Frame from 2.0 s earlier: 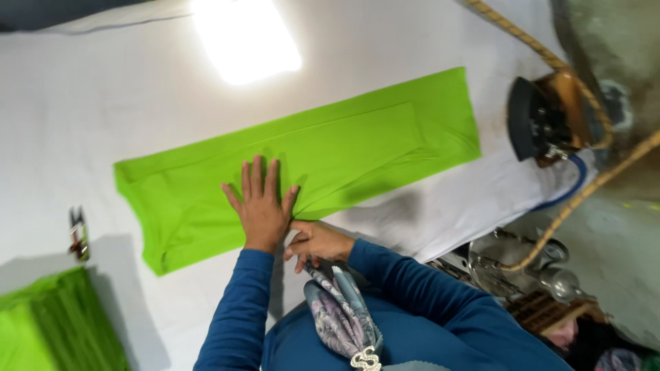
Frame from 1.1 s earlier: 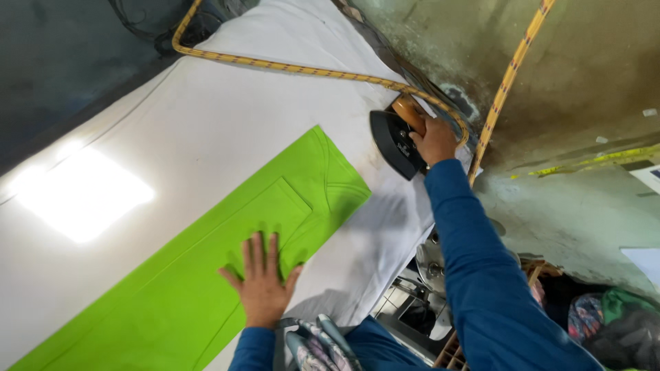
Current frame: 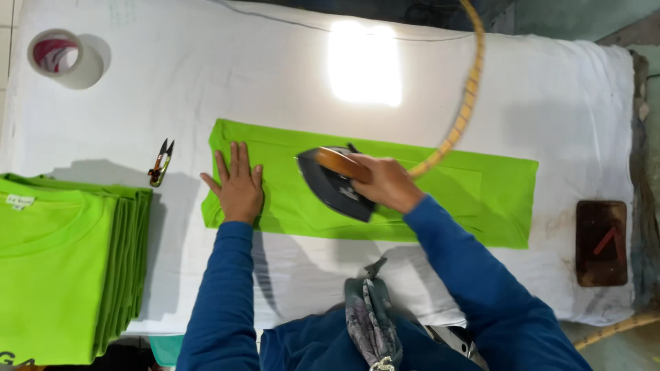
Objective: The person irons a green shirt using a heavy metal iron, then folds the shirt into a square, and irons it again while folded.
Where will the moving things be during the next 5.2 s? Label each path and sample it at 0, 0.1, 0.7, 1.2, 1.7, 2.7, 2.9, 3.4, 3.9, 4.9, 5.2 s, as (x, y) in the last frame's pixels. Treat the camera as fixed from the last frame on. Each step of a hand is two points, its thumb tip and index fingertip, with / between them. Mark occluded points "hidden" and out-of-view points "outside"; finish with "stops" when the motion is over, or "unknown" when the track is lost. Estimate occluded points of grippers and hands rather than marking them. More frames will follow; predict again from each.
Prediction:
heavy metal iron with wooden handle: (338, 180) (305, 173) (340, 228) (390, 182) (440, 208) (535, 198) (565, 207) (634, 245) (602, 243) stops
lime green printed shirt: (371, 188) (370, 188) (354, 185) (357, 199) (361, 192) (376, 183) (390, 182) (397, 184) (401, 184) (344, 189) (327, 186)
left hand: (260, 171)/(245, 150) (256, 171)/(244, 150) (271, 207)/(266, 180) (302, 216)/(289, 191) (353, 220)/(341, 189) (359, 224)/(339, 189) (376, 228)/(363, 190) (449, 237)/(457, 210) (464, 255)/(470, 215) (447, 193)/(452, 185) (349, 175)/(387, 175)
right hand: (355, 189)/(347, 160) (324, 177)/(316, 156) (364, 245)/(359, 237) (404, 191)/(402, 183) (450, 224)/(451, 217) (544, 209)/(547, 204) (572, 219)/(577, 224) outside/(637, 257) (654, 269)/(655, 258) (458, 222)/(471, 187) (396, 211)/(407, 182)

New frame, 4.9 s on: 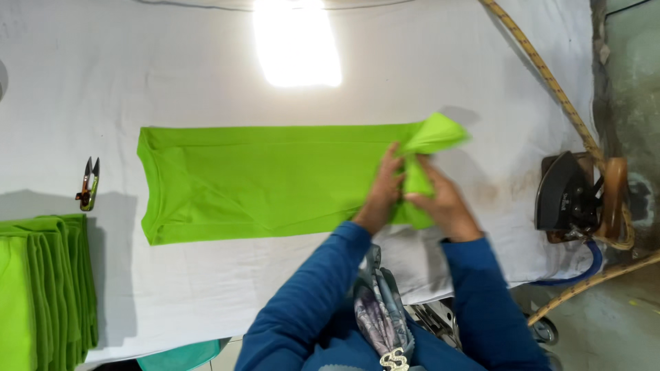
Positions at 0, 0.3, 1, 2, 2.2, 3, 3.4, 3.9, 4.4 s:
lime green printed shirt: (294, 180) (270, 182) (264, 178) (263, 183) (223, 186) (197, 185) (205, 184) (220, 181) (219, 196)
left hand: (403, 169)/(409, 159) (290, 167)/(336, 160) (308, 176)/(291, 151) (365, 201)/(361, 175) (255, 201)/(256, 179) (158, 217)/(120, 204) (176, 206)/(148, 183) (176, 235)/(161, 239) (115, 232)/(89, 174)
right hand: (412, 200)/(422, 160) (345, 198)/(354, 166) (361, 152)/(367, 128) (397, 193)/(392, 201) (302, 200)/(307, 167) (215, 213)/(210, 178) (230, 161)/(243, 130) (161, 149)/(167, 130) (313, 206)/(323, 184)

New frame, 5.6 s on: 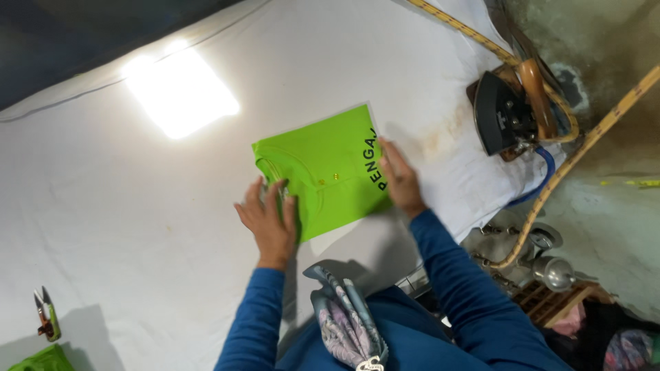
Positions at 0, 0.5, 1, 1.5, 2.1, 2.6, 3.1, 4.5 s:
heavy metal iron with wooden handle: (510, 111) (505, 114) (496, 112) (303, 160) (356, 200) (475, 128) (499, 110) hidden
lime green printed shirt: (322, 173) (328, 175) (329, 167) (321, 186) (320, 174) (326, 176) (323, 176) outside
left hand: (296, 202)/(283, 183) (270, 167)/(265, 160) (341, 218)/(324, 187) (298, 245)/(281, 230) (290, 239)/(286, 236) (293, 253)/(284, 243) (292, 250)/(287, 246) outside
right hand: (386, 163)/(384, 145) (523, 119)/(541, 111) (499, 116)/(509, 120) (316, 155)/(307, 143) (383, 220)/(368, 210) (488, 138)/(493, 120) (539, 80)/(544, 99) (236, 307)/(203, 285)

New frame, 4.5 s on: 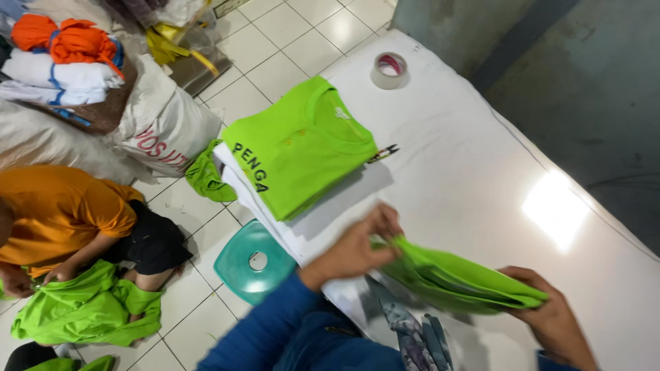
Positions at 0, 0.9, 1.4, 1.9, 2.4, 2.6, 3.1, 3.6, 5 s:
lime green printed shirt: (459, 280) (305, 126) hidden hidden hidden hidden hidden hidden (371, 160)
lime green printed shirt: outside outside outside outside outside outside outside (578, 360) (422, 308)
left hand: (402, 256)/(400, 236) (337, 143)/(326, 108) unknown
right hand: (503, 312)/(506, 281) (365, 157)/(377, 149) (419, 366)/(443, 369) outside outside outside outside outside outside

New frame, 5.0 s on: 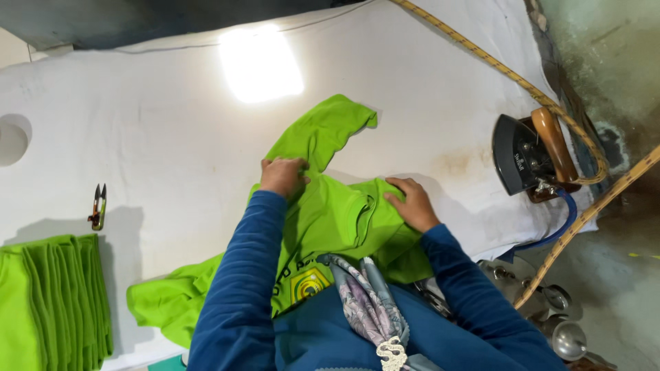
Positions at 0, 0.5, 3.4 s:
lime green printed shirt: (315, 227) (275, 254) (658, 20)
left hand: (308, 185)/(308, 173) (178, 280)/(178, 276) unknown
right hand: (387, 201)/(387, 185) (362, 212)/(365, 203) outside

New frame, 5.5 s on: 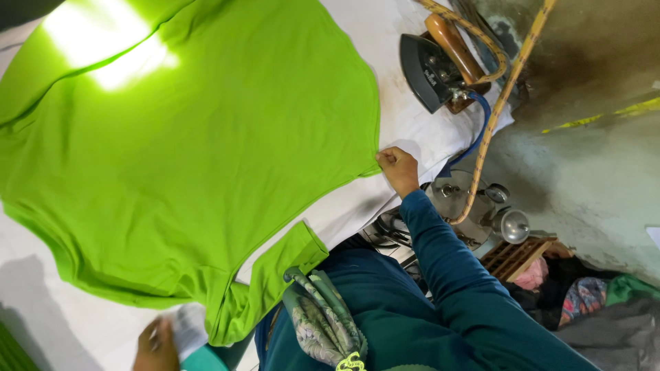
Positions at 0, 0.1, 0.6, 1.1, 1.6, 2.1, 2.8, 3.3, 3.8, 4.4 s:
lime green printed shirt: (201, 144) (203, 150) (205, 153) (203, 155) (201, 168) (214, 162) (214, 153) (173, 144) (177, 138) (190, 128)
left hand: (168, 327)/(161, 326) (198, 299)/(190, 314) (172, 335)/(181, 346) (165, 362)/(178, 366) (208, 361)/(212, 358) outside (87, 276)/(81, 286) (85, 268)/(79, 261) (122, 238)/(128, 233) (144, 223)/(156, 210)
right hand: (379, 162)/(380, 162) (375, 163)/(380, 163) (388, 178)/(392, 178) (383, 172)/(388, 170) (333, 155)/(333, 129) (339, 155)/(341, 128) (346, 146)/(344, 118) (54, 243)/(73, 218) (39, 256)/(26, 241) (91, 206)/(74, 196)

